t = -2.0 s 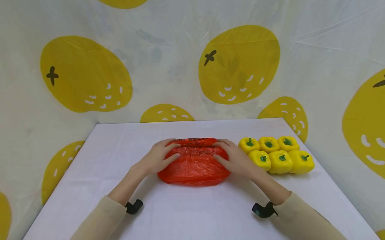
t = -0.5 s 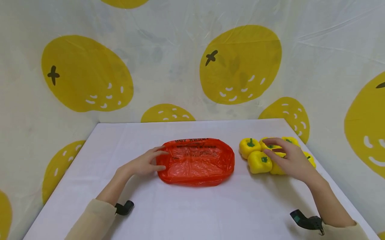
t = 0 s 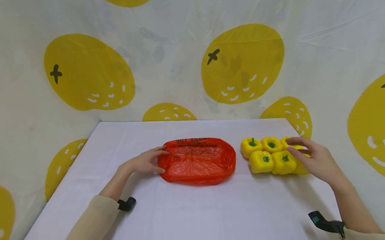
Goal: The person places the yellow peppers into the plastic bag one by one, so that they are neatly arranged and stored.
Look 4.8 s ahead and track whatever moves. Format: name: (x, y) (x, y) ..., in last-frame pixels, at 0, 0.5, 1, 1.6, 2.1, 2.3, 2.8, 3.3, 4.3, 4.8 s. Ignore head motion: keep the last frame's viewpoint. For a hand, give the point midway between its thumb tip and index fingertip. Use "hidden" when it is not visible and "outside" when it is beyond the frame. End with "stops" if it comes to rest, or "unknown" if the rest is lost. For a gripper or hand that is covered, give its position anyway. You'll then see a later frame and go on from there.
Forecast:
yellow bell pepper: (302, 165) (302, 165) (302, 165) (305, 163) (305, 163) (306, 163) (311, 162) (318, 151) (285, 131) (258, 127)
right hand: (292, 146) (314, 147) (313, 154) (309, 157) (310, 160) (312, 160) (316, 158) (328, 148) (295, 128) (265, 126)

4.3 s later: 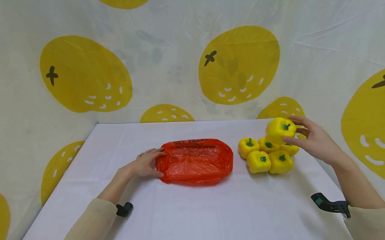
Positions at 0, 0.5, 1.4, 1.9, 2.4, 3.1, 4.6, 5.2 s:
yellow bell pepper: (280, 131) (254, 128) (223, 134) (210, 138) (199, 142) (183, 146) (177, 148) (177, 148)
right hand: (291, 128) (262, 126) (229, 132) (215, 136) (203, 140) (187, 143) (186, 145) (196, 145)

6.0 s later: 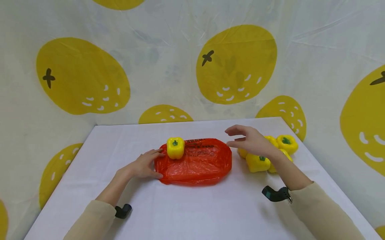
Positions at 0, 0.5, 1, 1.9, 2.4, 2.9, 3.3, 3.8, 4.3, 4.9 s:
yellow bell pepper: (288, 144) (288, 144) (288, 144) (288, 144) (288, 144) (287, 144) (288, 144) (289, 144) (293, 137) (287, 127)
right hand: (231, 139) (254, 135) (274, 131) (292, 133) (290, 142) (292, 143) (293, 143) (295, 143) (301, 135) (296, 124)

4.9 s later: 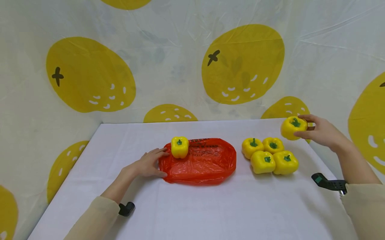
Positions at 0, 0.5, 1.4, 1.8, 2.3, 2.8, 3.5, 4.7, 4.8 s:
yellow bell pepper: (294, 128) (279, 123) (245, 131) (234, 137) (222, 146) (209, 152) (191, 161) (180, 164) (179, 164)
right hand: (302, 125) (286, 120) (251, 130) (241, 136) (228, 145) (213, 152) (197, 161) (186, 163) (186, 163)

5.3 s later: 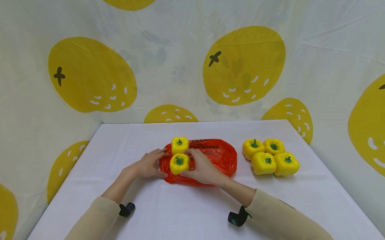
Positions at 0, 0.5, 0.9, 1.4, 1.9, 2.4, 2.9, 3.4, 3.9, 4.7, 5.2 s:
yellow bell pepper: (286, 164) (286, 164) (286, 164) (286, 164) (286, 164) (286, 164) (286, 164) (286, 164) (288, 165) (289, 165) (293, 160)
right hand: (186, 163) (189, 163) (203, 162) (222, 161) (243, 156) (263, 152) (284, 148) (290, 155) (290, 158) (295, 161) (300, 154)

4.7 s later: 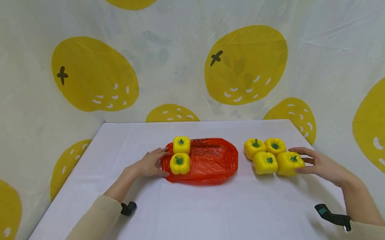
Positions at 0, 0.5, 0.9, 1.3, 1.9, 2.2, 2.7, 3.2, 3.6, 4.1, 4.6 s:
yellow bell pepper: (290, 163) (294, 159) (294, 149) (283, 141) (258, 135) (247, 135) (233, 138) (219, 142) (209, 146) (203, 148) (200, 148)
right hand: (297, 160) (302, 154) (303, 145) (293, 136) (265, 131) (253, 131) (237, 135) (223, 139) (213, 143) (206, 145) (203, 144)

